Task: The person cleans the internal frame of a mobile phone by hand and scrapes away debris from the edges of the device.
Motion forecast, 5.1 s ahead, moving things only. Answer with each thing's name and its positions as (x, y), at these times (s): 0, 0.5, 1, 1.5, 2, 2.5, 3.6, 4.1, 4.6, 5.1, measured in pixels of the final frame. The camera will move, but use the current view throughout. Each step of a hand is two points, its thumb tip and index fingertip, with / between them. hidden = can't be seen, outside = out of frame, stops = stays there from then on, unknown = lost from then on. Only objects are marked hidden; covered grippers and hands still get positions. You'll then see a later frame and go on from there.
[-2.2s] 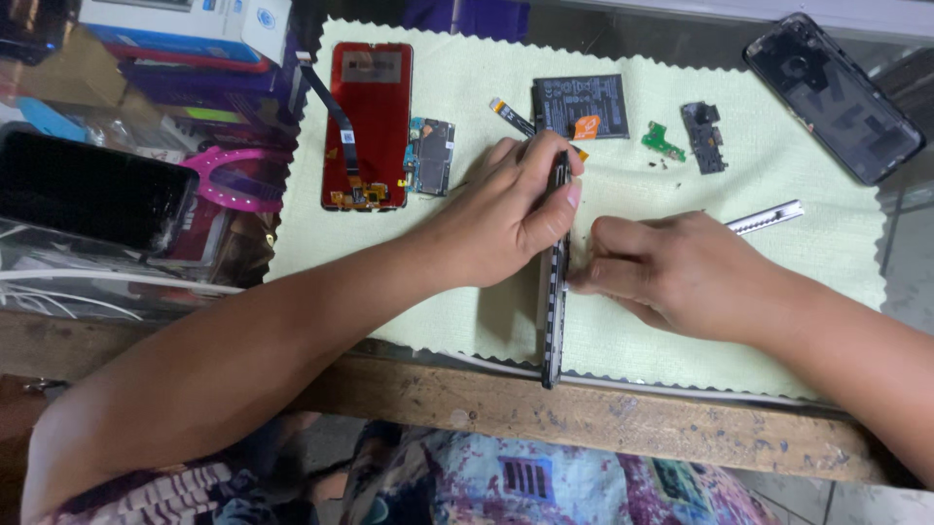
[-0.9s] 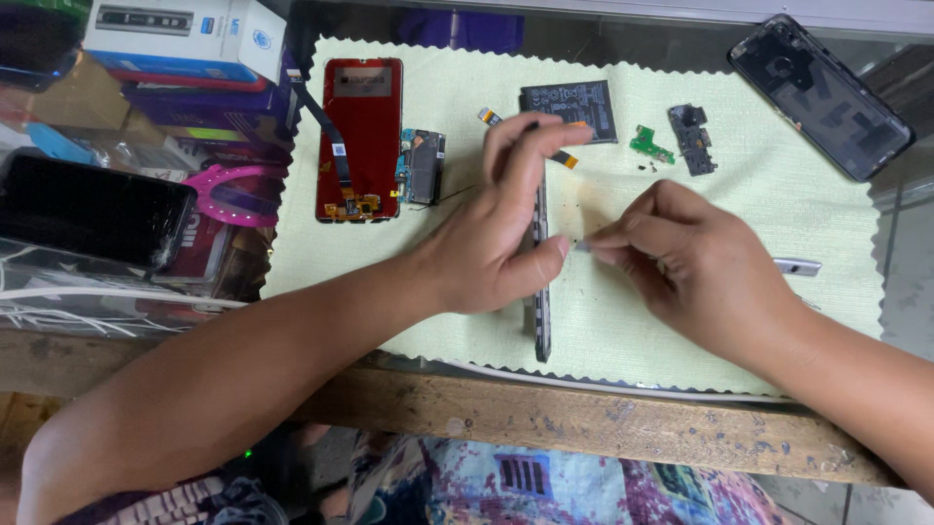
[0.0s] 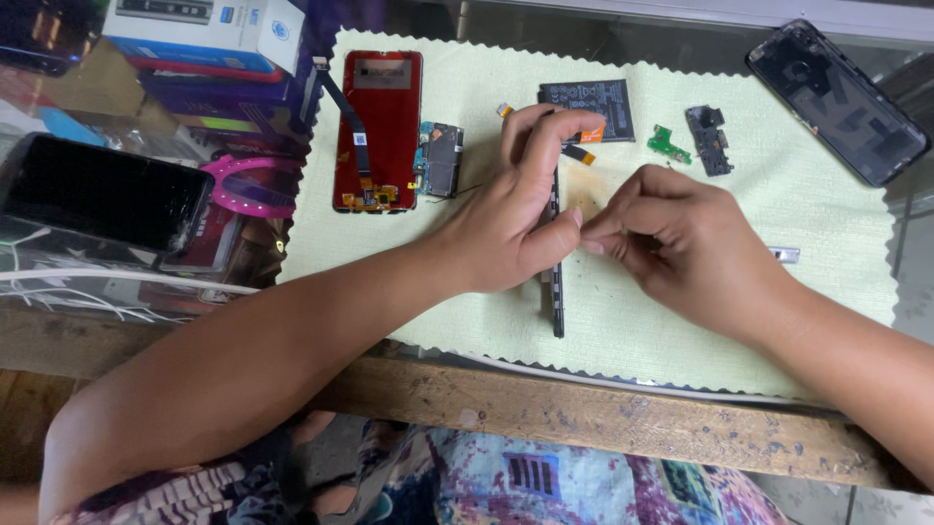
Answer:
silver utility knife: (773, 254) (751, 262) (743, 248) (743, 256) (741, 244) (743, 254) (729, 238) (733, 263) (734, 240) (747, 238)
right hand: (599, 249)/(590, 237) (595, 252)/(586, 242) (591, 261)/(583, 252) (597, 258)/(591, 251) (590, 267)/(586, 254) (590, 263)/(592, 252) (583, 279)/(585, 266) (592, 266)/(592, 251) (582, 264)/(598, 256) (592, 261)/(591, 248)

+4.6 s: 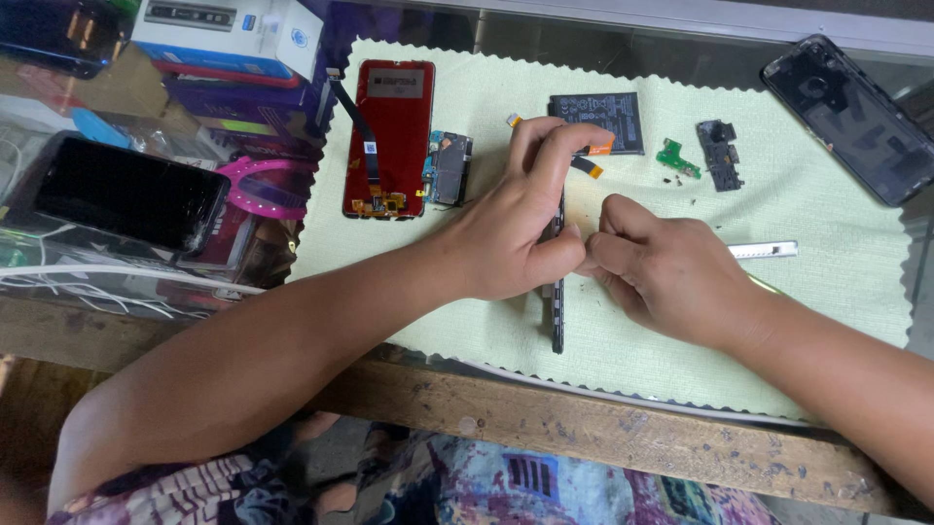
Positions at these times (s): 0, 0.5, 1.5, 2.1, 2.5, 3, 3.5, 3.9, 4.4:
silver utility knife: (737, 252) (750, 252) (731, 240) (729, 240) (732, 243) (734, 248) (806, 216) (808, 223) (789, 211)
left hand: (564, 237)/(599, 134) (567, 240)/(597, 142) (563, 240)/(591, 136) (560, 243)/(591, 141) (558, 240)/(589, 140) (554, 241)/(586, 142) (557, 241)/(586, 145) (557, 241)/(586, 141) (556, 222)/(576, 125)
right hand: (585, 273)/(601, 265) (595, 271)/(595, 258) (590, 282)/(593, 266) (581, 283)/(589, 265) (582, 276)/(588, 261) (584, 278)/(586, 265) (640, 210)/(627, 189) (646, 240)/(607, 206) (614, 249)/(613, 238)

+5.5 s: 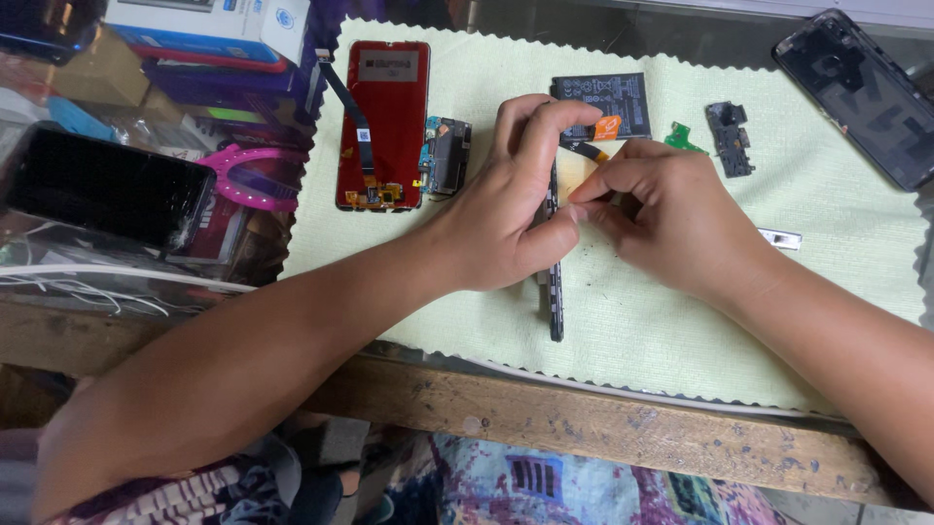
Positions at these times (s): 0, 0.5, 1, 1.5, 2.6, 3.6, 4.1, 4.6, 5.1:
silver utility knife: (766, 236) (753, 227) (760, 232) (751, 223) (753, 224) (748, 222) (743, 218) (755, 225) (742, 221)

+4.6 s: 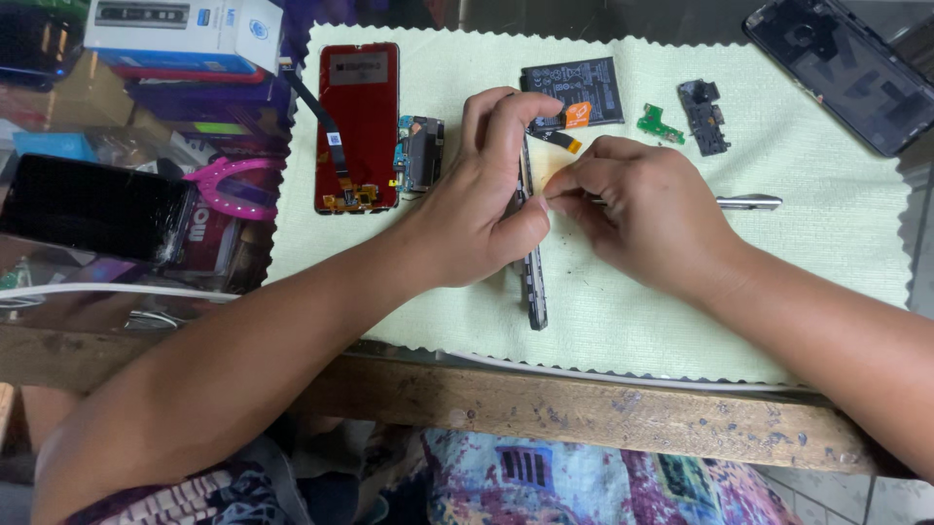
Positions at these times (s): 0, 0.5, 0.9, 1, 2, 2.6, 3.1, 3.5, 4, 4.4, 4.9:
black phone inner frame: (528, 213) (529, 215) (529, 216) (530, 215) (543, 228) stops
silver utility knife: (725, 203) (712, 199) (713, 198) (714, 199) (779, 204) (761, 223) (740, 214) (743, 211) (740, 228) (739, 224) (777, 267)
left hand: (530, 211)/(546, 106) (533, 211)/(546, 108) (535, 212)/(546, 107) (536, 212)/(546, 108) (545, 211)/(552, 107) (543, 230)/(561, 120) stops
right hand: (569, 211)/(558, 197) (558, 210)/(556, 198) (558, 218)/(551, 202) (560, 221)/(551, 205) (609, 232)/(602, 213) (589, 214)/(588, 199) (590, 220)/(584, 201) (588, 231)/(589, 215) (585, 218)/(584, 204) (581, 228)/(581, 208) (602, 243)/(592, 227)

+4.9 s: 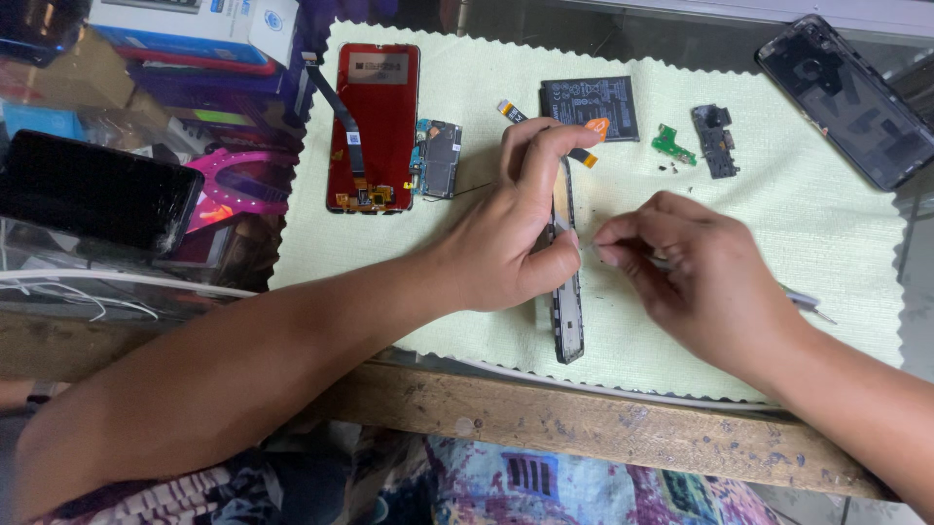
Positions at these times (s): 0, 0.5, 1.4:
silver utility knife: (788, 295) (761, 276) (753, 270)
right hand: (616, 261)/(606, 244) (599, 249)/(598, 233) (597, 255)/(593, 235)

